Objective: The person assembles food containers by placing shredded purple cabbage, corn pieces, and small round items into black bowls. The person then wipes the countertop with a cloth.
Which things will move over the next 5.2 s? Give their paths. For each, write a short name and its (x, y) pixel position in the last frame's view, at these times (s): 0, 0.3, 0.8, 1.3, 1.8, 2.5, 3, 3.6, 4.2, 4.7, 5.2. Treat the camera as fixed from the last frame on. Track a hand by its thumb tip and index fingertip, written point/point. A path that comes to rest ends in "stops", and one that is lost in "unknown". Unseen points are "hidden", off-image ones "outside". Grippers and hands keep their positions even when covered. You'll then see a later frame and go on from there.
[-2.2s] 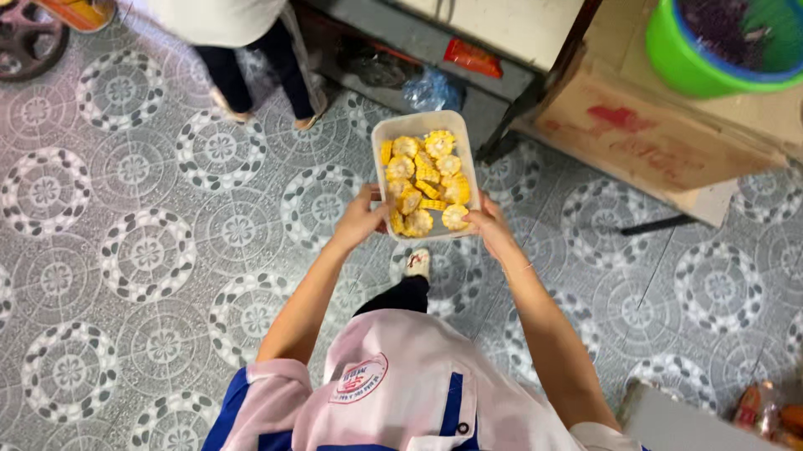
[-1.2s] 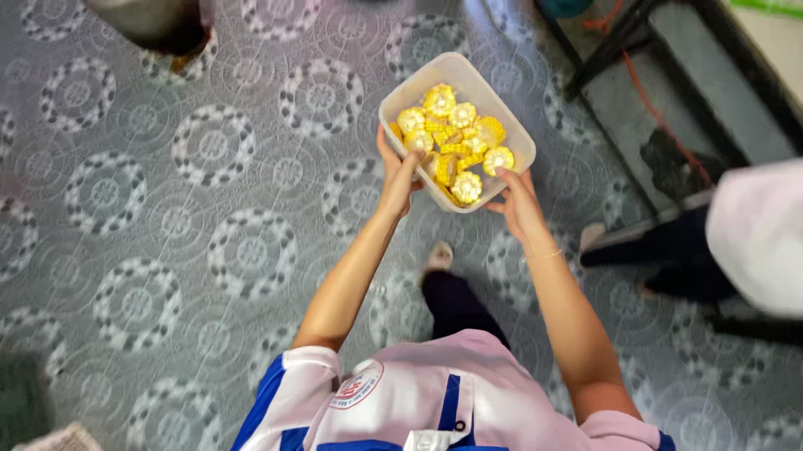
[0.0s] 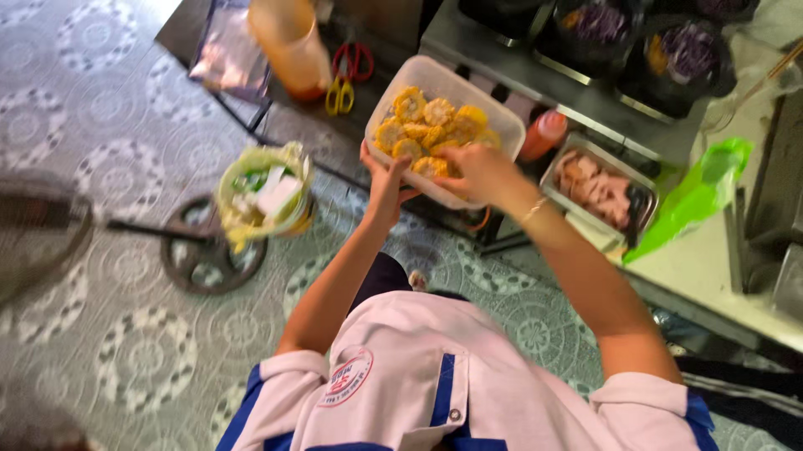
clear plastic container of corn slices: (442, 133) (430, 102) (416, 102) (447, 60) (444, 47) (456, 17) (479, 27) (464, 31) (495, 16) (512, 37) (513, 46)
round yellow corn slice: hidden (462, 82) (492, 36) (491, 4) stops
round yellow corn slice: hidden hidden hidden hidden hidden hidden hidden hidden hidden (553, 8) (708, 20)
left hand: (407, 152)/(367, 133) (394, 114)/(372, 97) (379, 112)/(365, 101) (414, 73)/(383, 51) (410, 54)/(379, 40) (420, 21)/(391, 14) (441, 39)/(413, 25) (432, 33)/(412, 24) (458, 29)/(434, 18) (470, 47)/(445, 32) (481, 50)/(458, 36)
right hand: (437, 184)/(442, 157) (463, 84)/(470, 60) (491, 24)/(494, 15) (481, 35)/(478, 22) outside outside (498, 44)/(497, 37) outside outside (572, 11)/outside (709, 4)/outside

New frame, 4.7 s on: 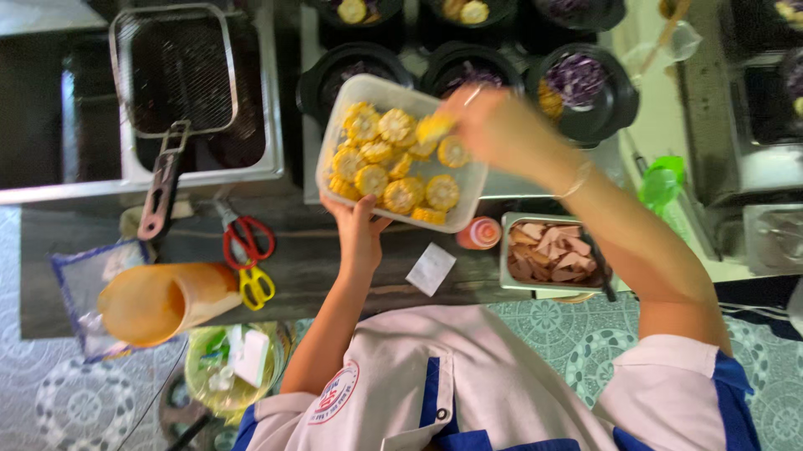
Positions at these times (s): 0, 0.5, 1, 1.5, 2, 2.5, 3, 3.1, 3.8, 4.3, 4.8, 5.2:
clear plastic container of corn slices: (404, 154) (406, 148) (396, 146) (397, 176) (382, 189) (389, 173) (373, 188) (366, 188) (393, 175) (413, 174) (393, 179) (393, 181)
round yellow corn slice: (434, 127) outside (576, 4) (566, 16) stops
round yellow corn slice: hidden hidden hidden hidden hidden (434, 166) (430, 166) (459, 111) (459, 130) stops
round yellow corn slice: hidden hidden hidden hidden hidden hidden hidden hidden hidden (432, 220) (580, 106) (569, 137)
left hand: (369, 196)/(332, 176) (381, 183)/(345, 164) (373, 183)/(341, 162) (370, 224)/(320, 199) (359, 236)/(304, 209) (365, 222)/(307, 198) (348, 230)/(296, 210) (343, 230)/(289, 213) (368, 218)/(321, 196) (382, 217)/(335, 191) (364, 220)/(328, 197) (364, 222)/(331, 199)
right hand: (458, 132)/(450, 115) outside outside (442, 176)/(436, 164) (438, 190)/(424, 178) (431, 204)/(424, 194) (445, 166)/(441, 149) (463, 114)/(466, 96) (442, 180)/(434, 170) (442, 223)/(425, 204) (581, 110)/(582, 98) (572, 129)/(569, 119)

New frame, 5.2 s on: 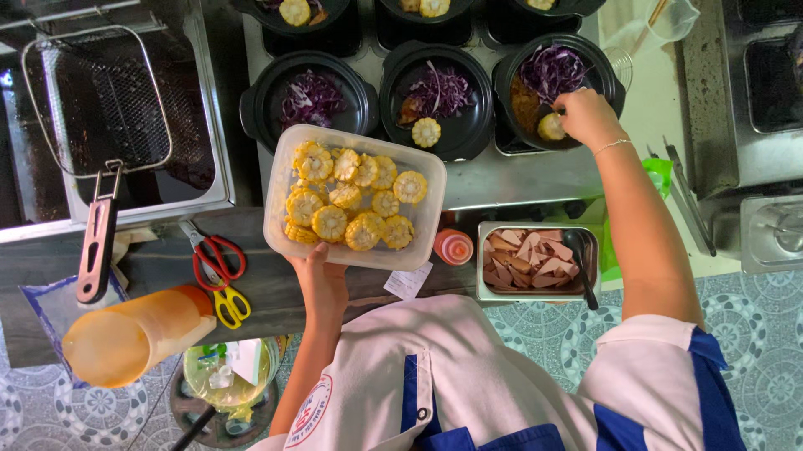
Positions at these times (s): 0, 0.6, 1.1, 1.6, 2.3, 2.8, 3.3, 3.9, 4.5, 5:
clear plastic container of corn slices: (355, 197) (404, 261) (615, 447) outside outside outside outside outside outside hidden
round yellow corn slice: (552, 127) (574, 124) stops
clear and blue plastic bag of small balls: hidden hidden hidden hidden (788, 183) (788, 183) (788, 183) outside (728, 217) (616, 298)
left hand: (324, 248)/(290, 221) (353, 307)/(323, 258) (559, 434)/(548, 379) outside/(785, 429) outside outside outside (774, 359)/(737, 343) (660, 323)/(649, 300) (547, 328)/(587, 319)
right hand: (555, 117)/(552, 105) (455, 315)/(481, 265) outside outside outside outside outside outside unknown

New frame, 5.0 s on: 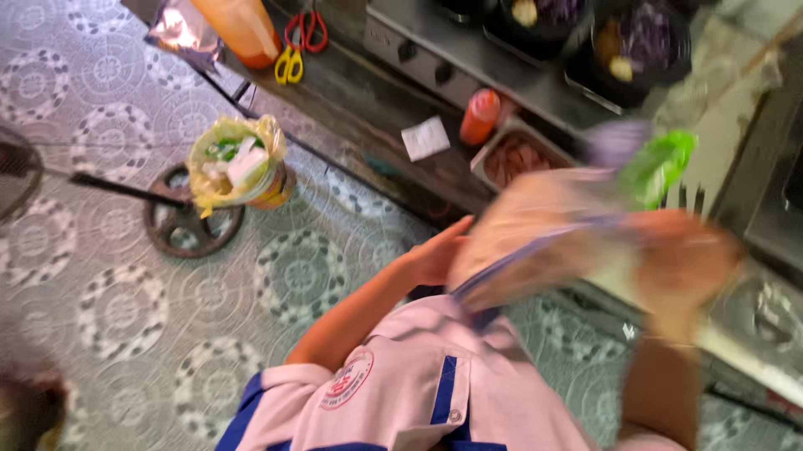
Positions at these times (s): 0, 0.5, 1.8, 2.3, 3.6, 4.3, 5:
clear and blue plastic bag of small balls: (540, 236) (342, 118) (364, 90) (371, 114) (366, 95) (364, 85) (365, 83)
handful of small pale balls: hidden hidden hidden hidden hidden (388, 5) (464, 16)
left hand: (469, 217)/(505, 245) (324, 90)/(336, 85) (375, 90)/(384, 87) (365, 59)/(372, 59) (334, 73)/(343, 72) (334, 74)/(340, 69) (331, 66)/(336, 62)
right hand: (666, 224)/(655, 210) (363, 83)/(343, 68) (335, 108)/(336, 97) (373, 107)/(370, 105) (351, 100)/(349, 92) (380, 23)/(381, 22) (482, 12)/(466, 6)

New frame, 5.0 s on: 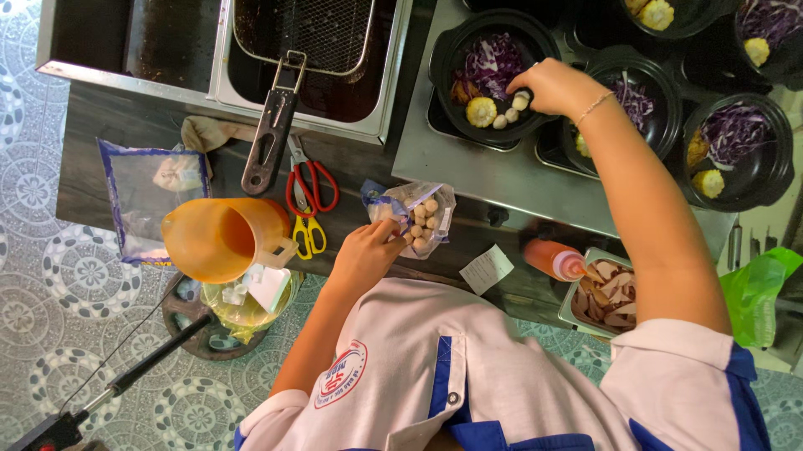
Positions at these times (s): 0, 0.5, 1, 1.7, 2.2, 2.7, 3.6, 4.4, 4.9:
clear and blue plastic bag of small balls: (415, 215) (407, 210) (409, 213) (409, 222) (404, 209) (404, 207) (406, 223) (400, 211) (400, 214)
handful of small pale balls: hidden hidden hidden (556, 20) outside hidden hidden outside hidden
left hand: (399, 251)/(402, 244) (397, 258)/(403, 251) (400, 259)/(408, 250) (397, 266)/(406, 259) (399, 261)/(406, 252) (390, 252)/(395, 245) (422, 176)/(416, 169) (447, 83)/(446, 78) (436, 135)/(437, 131)
right hand: (532, 96)/(507, 87) (391, 234)/(382, 220) (395, 237)/(389, 223) (545, 33)/(534, 17) outside (392, 248)/(392, 240) (396, 238)/(398, 233) outside (398, 227)/(399, 221)

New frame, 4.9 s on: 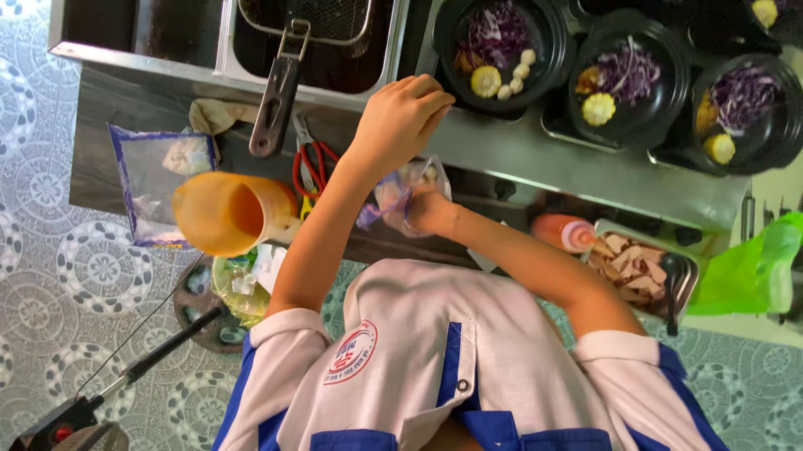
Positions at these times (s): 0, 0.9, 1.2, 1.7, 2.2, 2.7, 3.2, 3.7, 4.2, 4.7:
clear and blue plastic bag of small balls: (409, 195) (413, 203) (416, 199) (420, 206) (420, 206) (420, 206) (412, 197) (420, 204) (424, 208) (442, 209)
handful of small pale balls: hidden hidden hidden (530, 155) (622, 130) (635, 119) stops
handful of small pale balls: hidden hidden hidden hidden hidden hidden hidden hidden (442, 204) (724, 2)
left hand: (445, 107)/(446, 102) (461, 124)/(464, 118) (461, 125)/(464, 119) (463, 107)/(470, 100) (482, 112)/(486, 107) (470, 114)/(476, 107) (445, 138)/(452, 130) (464, 135)/(471, 126) (469, 117)/(476, 110) (510, 116)/(522, 109)
right hand: (407, 211)/(408, 204) (397, 208)/(388, 192) (411, 202)/(410, 195) (511, 177)/(507, 159) (617, 139)/(612, 120) (567, 158)/(551, 141) (396, 195)/(388, 181) (409, 207)/(393, 192) (429, 199)/(422, 192) outside

